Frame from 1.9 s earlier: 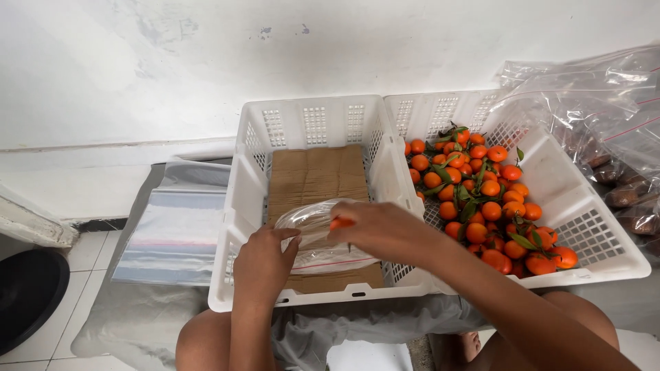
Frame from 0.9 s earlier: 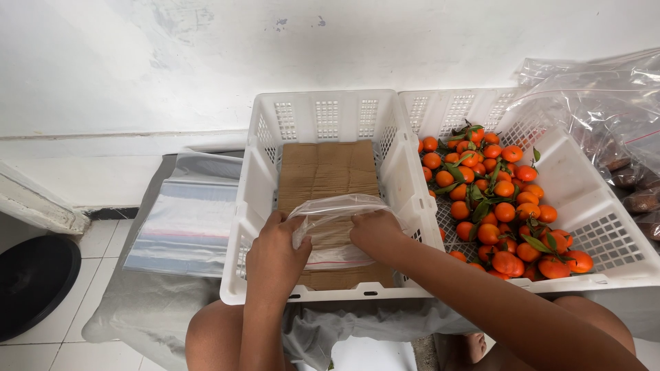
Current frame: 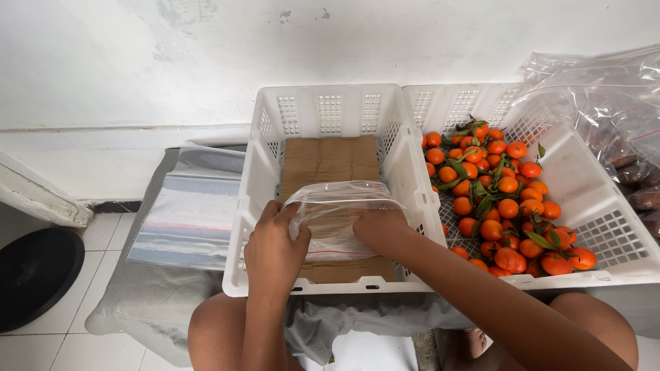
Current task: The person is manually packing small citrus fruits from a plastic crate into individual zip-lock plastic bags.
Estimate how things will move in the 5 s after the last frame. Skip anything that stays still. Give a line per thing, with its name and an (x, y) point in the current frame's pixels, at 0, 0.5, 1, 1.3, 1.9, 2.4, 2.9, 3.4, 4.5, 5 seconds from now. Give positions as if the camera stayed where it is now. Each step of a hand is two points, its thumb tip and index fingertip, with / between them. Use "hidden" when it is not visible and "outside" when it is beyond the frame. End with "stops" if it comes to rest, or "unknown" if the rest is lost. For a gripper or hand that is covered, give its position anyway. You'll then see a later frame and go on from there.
clear zip-lock bag: (338, 220) (338, 213) (331, 220) (329, 217) (330, 228) (325, 217) (331, 224) stops
left hand: (300, 226)/(298, 206) (302, 234)/(294, 205) (296, 240)/(287, 210) (295, 240)/(288, 226) (279, 236)/(286, 219) (283, 238)/(284, 211) (288, 244)/(294, 216) (298, 238)/(295, 220) (302, 239)/(301, 231) (298, 240)/(290, 216)
right hand: (373, 231)/(373, 235) (367, 213)/(368, 223) (352, 226)/(349, 230) (358, 206)/(364, 180) (369, 220)/(369, 229) (378, 210)/(358, 199) (380, 214)/(380, 219) (368, 222)/(373, 222) (363, 231)/(371, 219) (377, 221)/(370, 217)

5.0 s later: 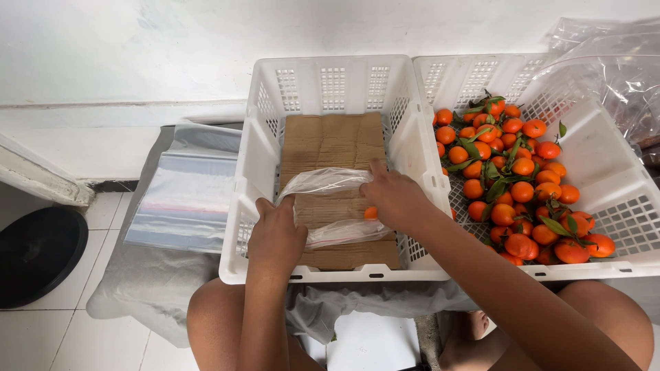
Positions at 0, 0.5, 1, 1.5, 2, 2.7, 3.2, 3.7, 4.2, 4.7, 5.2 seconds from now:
clear zip-lock bag: (332, 207) (342, 208) (344, 210) (346, 208) (346, 208) (340, 210) (337, 207) (335, 207) (341, 209) stops
small orange tangerine: (371, 213) (371, 213) (371, 213) (371, 213) (371, 213) hidden hidden hidden hidden hidden (350, 219)
small orange tangerine: hidden hidden hidden hidden hidden (338, 205) (342, 221) (333, 215) stops
left hand: (297, 226)/(289, 200) (303, 215)/(293, 199) (308, 215)/(296, 200) (310, 215)/(298, 200) (309, 216)/(297, 199) (305, 218)/(296, 198) (303, 224)/(298, 200) stops
right hand: (381, 205)/(373, 200) (409, 142)/(387, 151) (450, 167)/(443, 159) (433, 185)/(432, 181) (450, 160)/(445, 149) (350, 210)/(327, 205) (353, 218)/(341, 223) (339, 211)/(342, 214) (362, 209)/(361, 214) (370, 210)/(365, 213) (360, 224)/(348, 216)

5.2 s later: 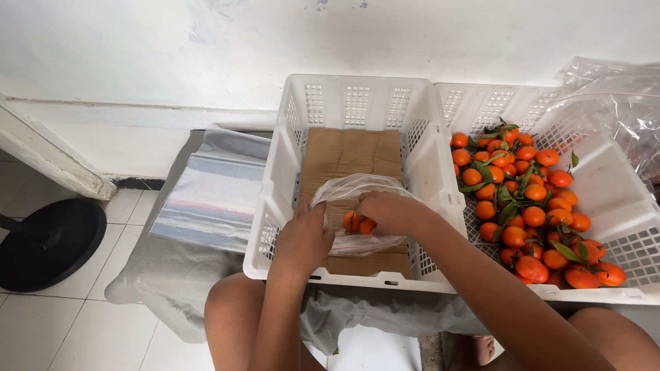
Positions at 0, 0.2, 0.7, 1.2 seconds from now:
right hand: (377, 232)/(365, 223) (375, 230)/(364, 222) (368, 216)/(362, 219) (387, 202)/(382, 208)

